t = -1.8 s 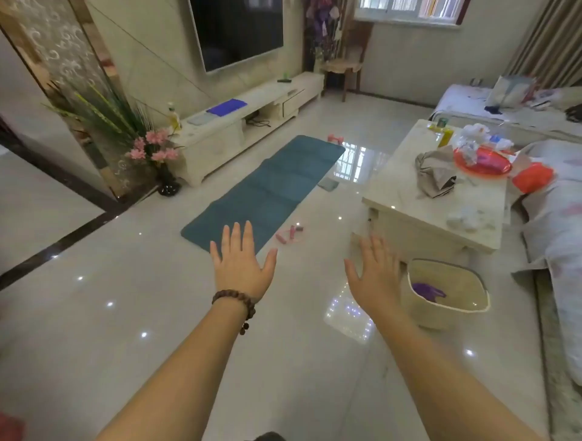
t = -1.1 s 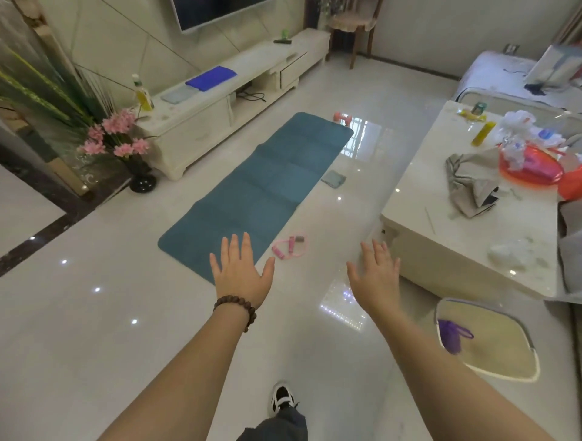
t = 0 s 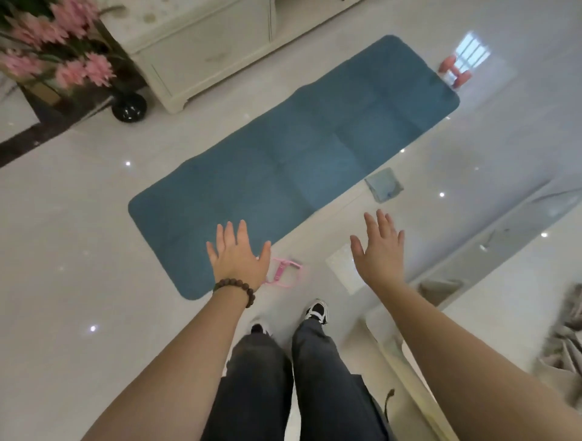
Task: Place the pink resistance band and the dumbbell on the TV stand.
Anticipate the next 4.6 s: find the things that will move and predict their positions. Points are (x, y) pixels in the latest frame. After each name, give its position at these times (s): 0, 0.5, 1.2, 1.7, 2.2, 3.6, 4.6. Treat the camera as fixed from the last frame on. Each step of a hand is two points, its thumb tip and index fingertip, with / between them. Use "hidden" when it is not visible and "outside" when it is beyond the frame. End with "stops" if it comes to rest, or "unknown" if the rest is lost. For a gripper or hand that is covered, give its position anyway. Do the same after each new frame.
pink resistance band: (284, 272) (284, 272) (275, 268) (279, 268) (272, 236) outside outside
left hand: (265, 240)/(240, 219) (279, 268)/(265, 260) (270, 266)/(257, 265) (268, 267)/(262, 264) (267, 236)/(258, 226) outside outside
right hand: (355, 233)/(368, 212) (310, 247)/(314, 235) (302, 246)/(304, 236) (302, 246)/(304, 235) (314, 222)/(318, 208) outside outside

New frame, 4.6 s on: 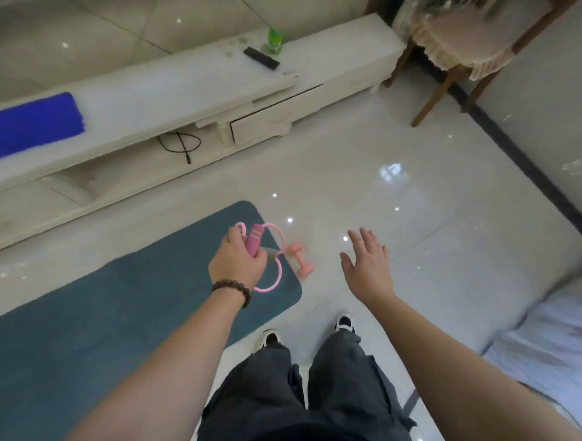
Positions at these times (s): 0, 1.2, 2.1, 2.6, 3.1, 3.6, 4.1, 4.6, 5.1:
pink resistance band: (261, 252) (275, 268) (287, 267) (319, 212) (376, 147) (368, 51) outside outside (328, 14)
pink dumbbell: (299, 260) (299, 260) (314, 249) (378, 198) (442, 141) (423, 71) (409, 3) outside (353, 17)
left hand: (257, 247)/(243, 236) (273, 270)/(263, 273) (285, 268)/(275, 268) (316, 210)/(301, 209) (373, 143)/(356, 135) (364, 47)/(354, 44) outside outside (327, 13)/(319, 13)
right hand: (345, 250)/(352, 229) (305, 253)/(306, 242) (316, 252)/(313, 247) (384, 205)/(378, 196) (447, 149)/(442, 141) (426, 77)/(423, 71) (411, 6)/(409, 2) outside (353, 17)/(350, 15)

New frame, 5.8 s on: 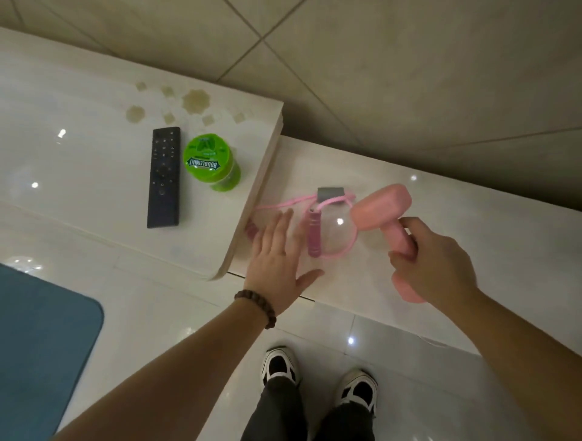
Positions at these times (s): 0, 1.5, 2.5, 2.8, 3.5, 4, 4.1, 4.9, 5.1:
pink resistance band: (311, 221) (311, 210) (309, 202) (297, 224) (299, 227) (309, 203) (305, 205) (298, 210) (293, 205)
pink dumbbell: (399, 241) (406, 228) (403, 226) (394, 236) (398, 235) (399, 226) (396, 230) (354, 214) (353, 214)
left hand: (322, 264)/(300, 216) (300, 231)/(302, 218) (300, 214)/(285, 189) (292, 244)/(276, 226) (313, 175)/(323, 159) (311, 185)/(301, 155) (301, 201)/(289, 180) (302, 241)/(293, 225) (324, 297)/(314, 271)
right hand: (390, 249)/(397, 227) (400, 236)/(401, 219) (392, 233)/(394, 214) (383, 246)/(385, 226) (386, 240)/(390, 221) (387, 231)/(392, 212) (383, 234)/(388, 215) (338, 217)/(348, 210) (336, 214)/(348, 211)

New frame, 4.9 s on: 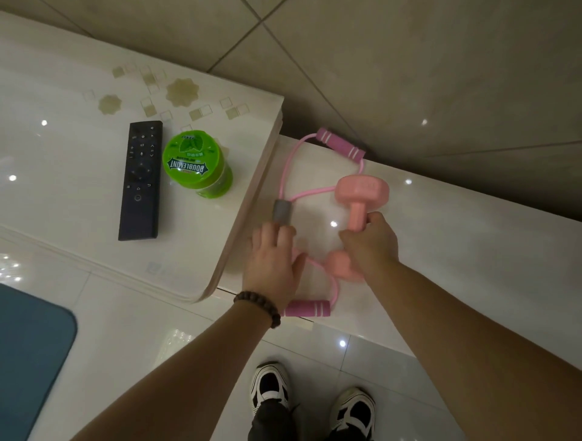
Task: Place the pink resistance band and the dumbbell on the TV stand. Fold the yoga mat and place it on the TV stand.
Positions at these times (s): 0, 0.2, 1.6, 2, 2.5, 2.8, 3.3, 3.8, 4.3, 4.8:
pink dumbbell: (356, 224) (356, 224) (336, 220) (336, 220) (336, 220) (336, 220) (336, 220) hidden hidden hidden
left hand: (301, 255)/(291, 237) (325, 320)/(314, 289) (280, 308)/(269, 270) outside/(149, 347) unknown
right hand: (343, 228)/(354, 220) (341, 226)/(353, 221) (314, 269)/(345, 247) (538, 440)/(531, 276) unknown

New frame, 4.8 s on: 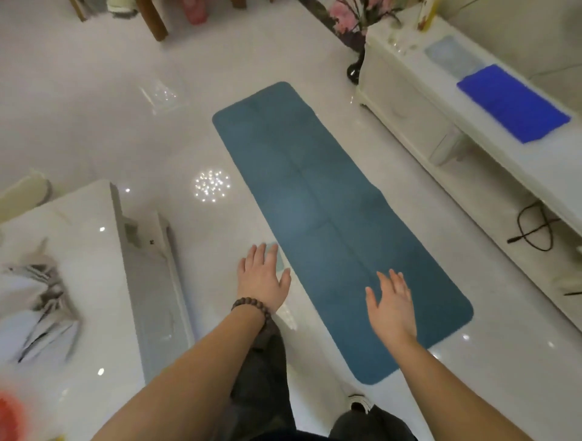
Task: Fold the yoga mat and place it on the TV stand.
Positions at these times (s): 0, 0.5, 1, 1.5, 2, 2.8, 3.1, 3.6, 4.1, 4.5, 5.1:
blue and green yoga mat: (327, 218) (327, 218) (327, 218) (327, 218) (326, 217) (339, 206) (349, 196) (347, 196) (349, 206) (351, 224) (351, 224)
left hand: (286, 265)/(273, 240) (258, 209)/(261, 192) (298, 246)/(303, 230) (299, 285)/(318, 267) (304, 276)/(308, 272) (366, 221)/(366, 217) (356, 235)/(366, 222) (360, 239)/(368, 229) (355, 252)/(363, 235) (356, 265)/(365, 259) (355, 271)/(365, 265)
right hand: (370, 286)/(381, 271) (307, 254)/(324, 252) (327, 277)/(339, 275) (327, 286)/(336, 279) (309, 284)/(326, 277) (380, 247)/(381, 240) (399, 234)/(400, 231) (372, 247)/(381, 236) (361, 259)/(368, 248) (363, 281)/(367, 272) (361, 283)/(378, 278)

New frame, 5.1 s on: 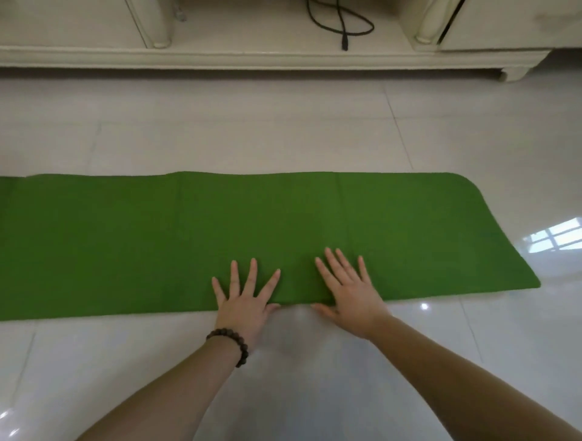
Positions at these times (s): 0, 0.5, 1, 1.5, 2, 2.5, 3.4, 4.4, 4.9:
blue and green yoga mat: (177, 246) (174, 244) (183, 248) (262, 241) stops
left hand: (280, 297)/(277, 266) (204, 296)/(229, 256) (163, 291)/(146, 262) (73, 307)/(52, 277) outside outside outside (210, 273)/(197, 247) (301, 274)/(286, 250)
right hand: (314, 299)/(320, 255) (394, 276)/(359, 242) (190, 283)/(195, 250) (133, 303)/(125, 266) outside outside outside (244, 260)/(245, 237) (407, 236)/(421, 217)

